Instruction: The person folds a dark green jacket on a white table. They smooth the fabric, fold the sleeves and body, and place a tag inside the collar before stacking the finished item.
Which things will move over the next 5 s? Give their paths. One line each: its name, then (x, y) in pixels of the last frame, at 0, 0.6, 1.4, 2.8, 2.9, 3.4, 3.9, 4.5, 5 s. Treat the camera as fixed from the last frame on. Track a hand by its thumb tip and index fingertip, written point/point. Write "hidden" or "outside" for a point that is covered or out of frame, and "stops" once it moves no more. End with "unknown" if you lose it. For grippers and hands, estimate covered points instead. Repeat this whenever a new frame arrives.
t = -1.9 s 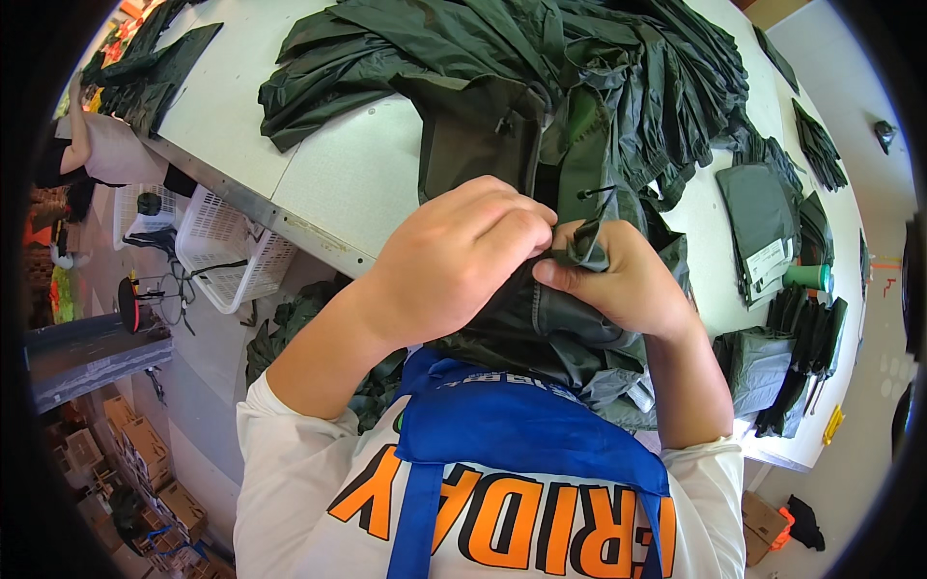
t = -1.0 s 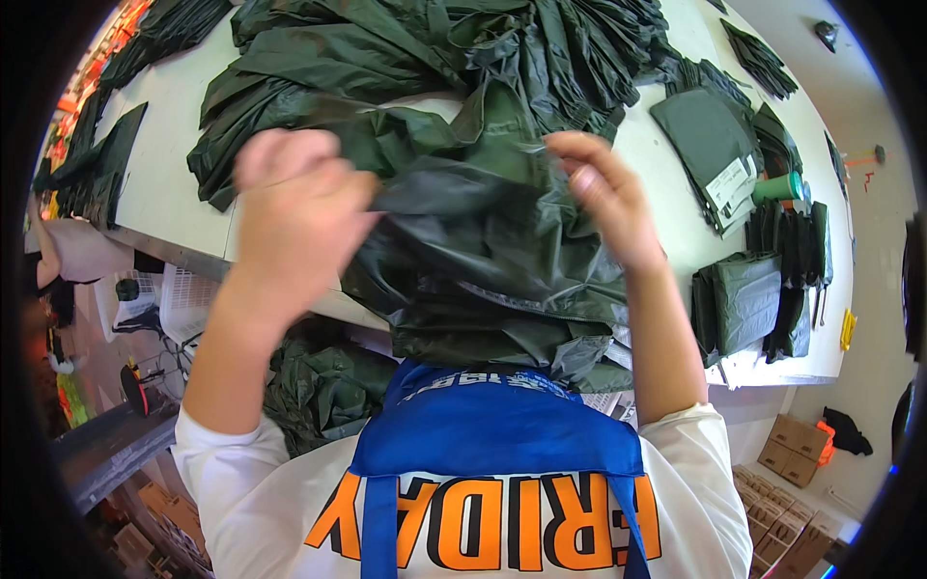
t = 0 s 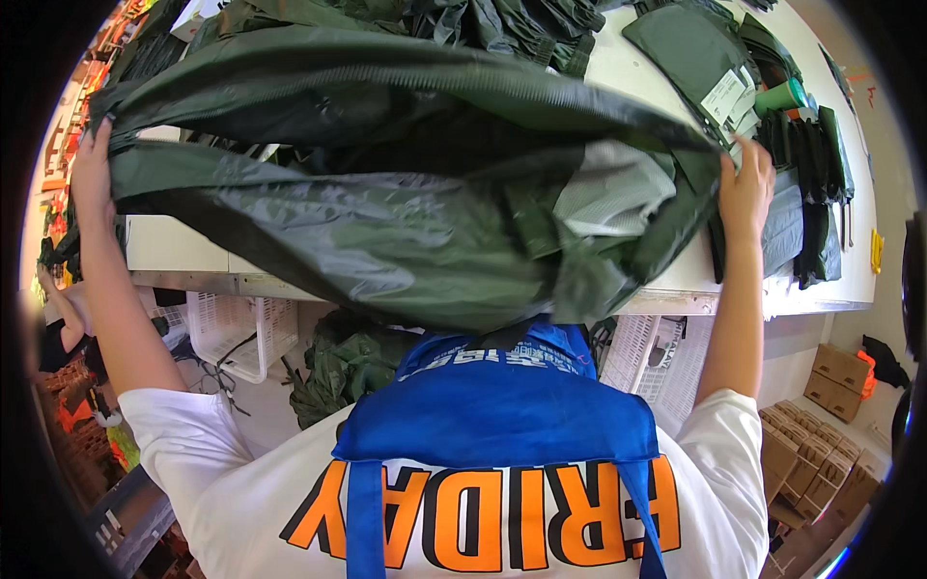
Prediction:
dark green jacket: (413, 188) (421, 190) (432, 212) (413, 202) (415, 196) (340, 200) (393, 190) (442, 214) (447, 220)
left hand: (106, 120)/(114, 118) (181, 141)/(187, 141) (183, 158)/(185, 157) (186, 167)/(189, 168) (196, 151)/(196, 159) (202, 120)/(192, 149) (165, 148)/(170, 158) (448, 203)/(449, 194) (450, 214)/(441, 205)
right hand: (731, 153)/(739, 138) (621, 307)/(606, 297) (572, 225)/(578, 207) (563, 196)/(575, 179) (532, 188)/(541, 168) (266, 154)/(293, 161) (645, 235)/(655, 243) (602, 238)/(605, 226) (602, 241)/(607, 235)

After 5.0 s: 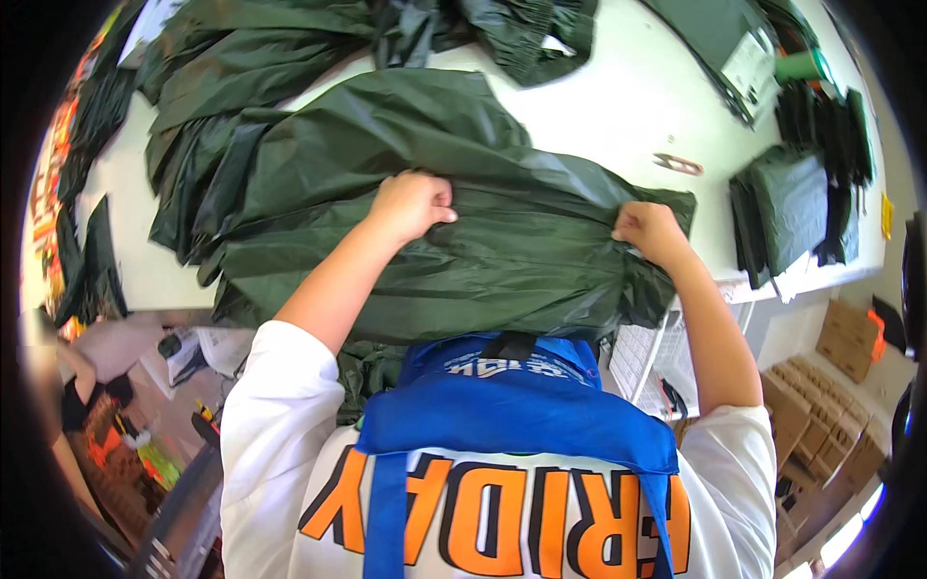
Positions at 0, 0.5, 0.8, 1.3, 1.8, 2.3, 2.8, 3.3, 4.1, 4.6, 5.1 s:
dark green jacket: (449, 224) (442, 225) (422, 227) (407, 228) (423, 226) (394, 229) (440, 276) (424, 324) (533, 488) (728, 397) hidden
left hand: (451, 217)/(440, 208) (285, 265)/(281, 257) (277, 259)/(272, 256) (275, 277)/(277, 269) (265, 290)/(263, 282) (196, 238)/(214, 208) (284, 297)/(293, 281) (124, 321)/(133, 296) unknown
right hand: (622, 235)/(627, 228) (546, 200)/(543, 185) (414, 227)/(417, 218) (417, 230)/(427, 222) (507, 90)/(505, 81) (572, 141)/(560, 135) (645, 157)/(635, 144) (807, 213)/(787, 189) (720, 366)/(734, 341) unknown

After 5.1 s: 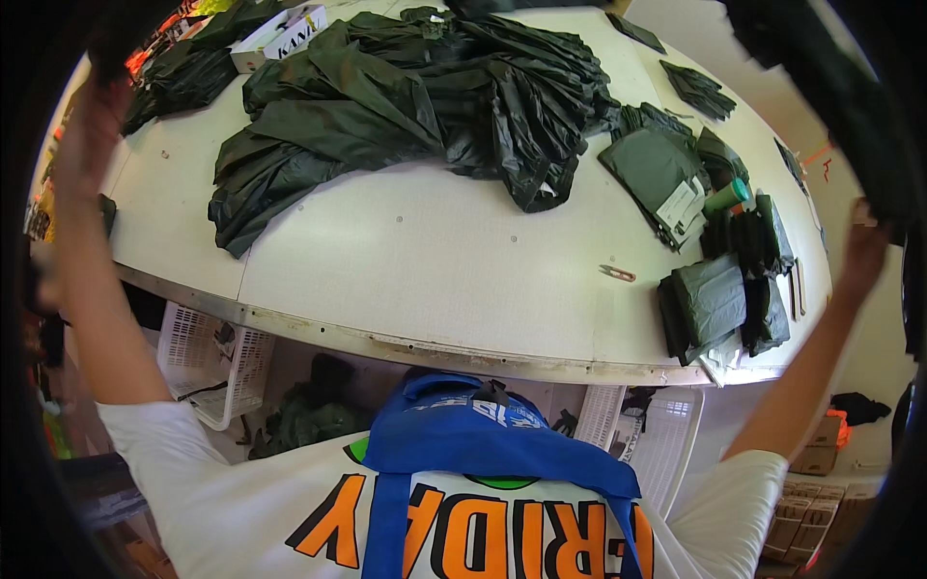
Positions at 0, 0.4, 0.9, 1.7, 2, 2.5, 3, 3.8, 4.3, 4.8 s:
dark green jacket: (840, 87) (436, 225) (450, 277) (465, 276) (462, 278) (466, 276) (470, 278) stops
small thread snips: (617, 272) (617, 272) (617, 272) (617, 272) (617, 272) (617, 272) (629, 278) (531, 336) stops
right hand: (815, 209)/(833, 198) (581, 320)/(590, 311) (581, 342)/(585, 336) (588, 298)/(583, 289) (504, 332)/(504, 320) (513, 330)/(517, 327) (625, 284)/(628, 267) (535, 348)/(533, 323) stops

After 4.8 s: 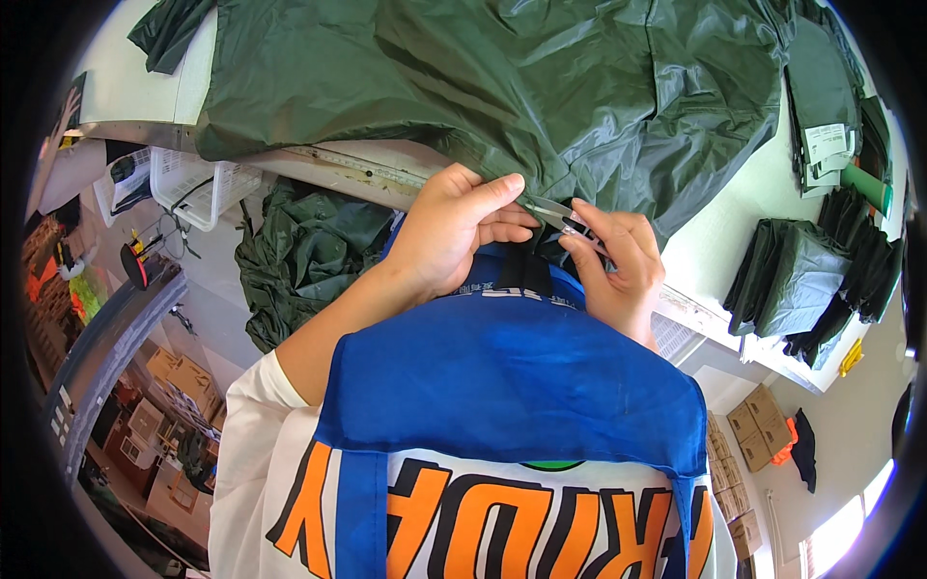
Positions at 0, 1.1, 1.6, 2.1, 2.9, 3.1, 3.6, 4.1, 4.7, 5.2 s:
dark green jacket: (500, 87) (524, 19) (543, 17) (525, 37) (510, 39) (522, 32) (496, 18) outside outside outside
small thread snips: (569, 223) hidden (751, 228) stops
left hand: (513, 176)/(524, 180) (459, 175)/(456, 153) (469, 170)/(458, 159) (520, 212)/(558, 190) (495, 230)/(555, 202) (504, 231)/(548, 195) (511, 259)/(523, 218) (214, 101)/(214, 107) (243, 23)/(239, 32) (228, 118)/(213, 97)
right hand: (568, 240)/(582, 205) (766, 82)/(747, 74) (773, 107)/(806, 108) (642, 306)/(661, 301) (587, 399)/(585, 388) (749, 353)/(739, 304) (616, 119)/(637, 84) (518, 134)/(546, 81) unknown

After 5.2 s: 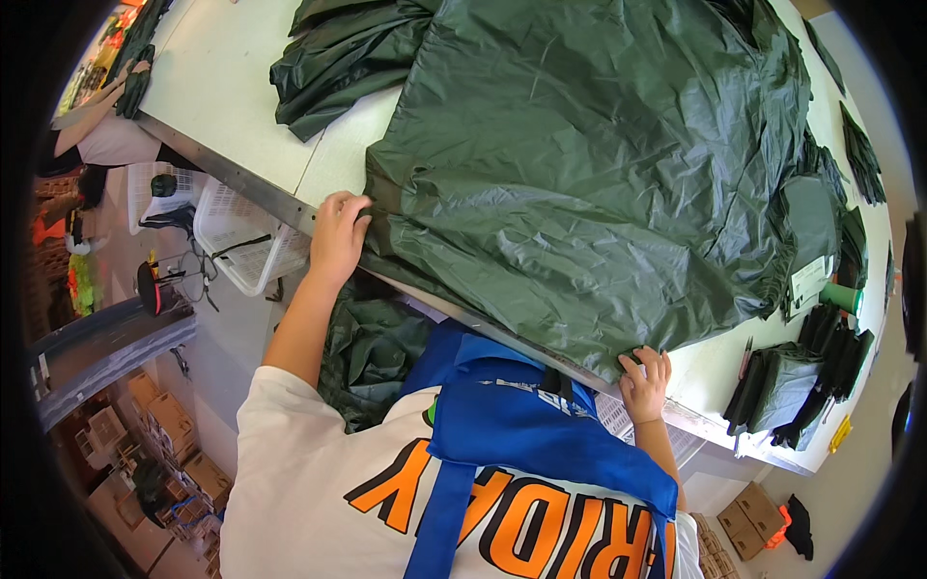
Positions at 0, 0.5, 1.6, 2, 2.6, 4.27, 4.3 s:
dark green jacket: (579, 181) (577, 202) (620, 210) (599, 228) (597, 203) (640, 245) (640, 244)
left hand: (369, 224)/(362, 199) (355, 260)/(353, 250) (362, 160)/(348, 163) (403, 169)/(399, 131) (391, 12)/(394, 13) (705, 140)/(691, 133) (704, 142)/(691, 134)
right hand: (627, 377)/(624, 359) (682, 368)/(685, 354) (723, 355)/(723, 370) (693, 349)/(704, 337) (681, 331)/(698, 308) (735, 325)/(738, 323) (732, 323)/(735, 320)

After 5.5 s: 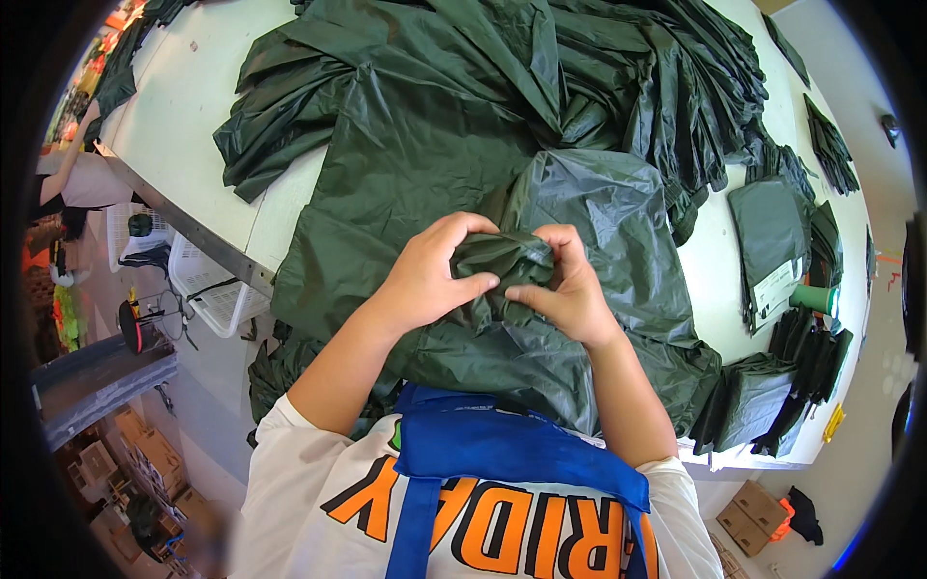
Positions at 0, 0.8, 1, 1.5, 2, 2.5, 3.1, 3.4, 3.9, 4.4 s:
dark green jacket: (485, 275) (478, 239) (484, 241) (497, 264) (486, 262) (495, 254) (445, 302) (460, 324) stops
left hand: (491, 288)/(497, 234) (507, 273)/(511, 245) (395, 201)/(396, 156) (382, 146)/(375, 126) (439, 167)/(429, 135) (385, 91)/(383, 65) (276, 206)/(277, 198) (284, 301)/(282, 282) (277, 250)/(273, 249) (317, 212)/(308, 193)
right hand: (514, 292)/(532, 239) (564, 221)/(586, 230) (546, 247)/(569, 209) (628, 229)/(650, 203) (633, 228)/(654, 203) (642, 203)/(662, 195) (633, 387)/(636, 385) (574, 413)/(569, 409) (568, 396)/(564, 393) (565, 397)/(561, 394)

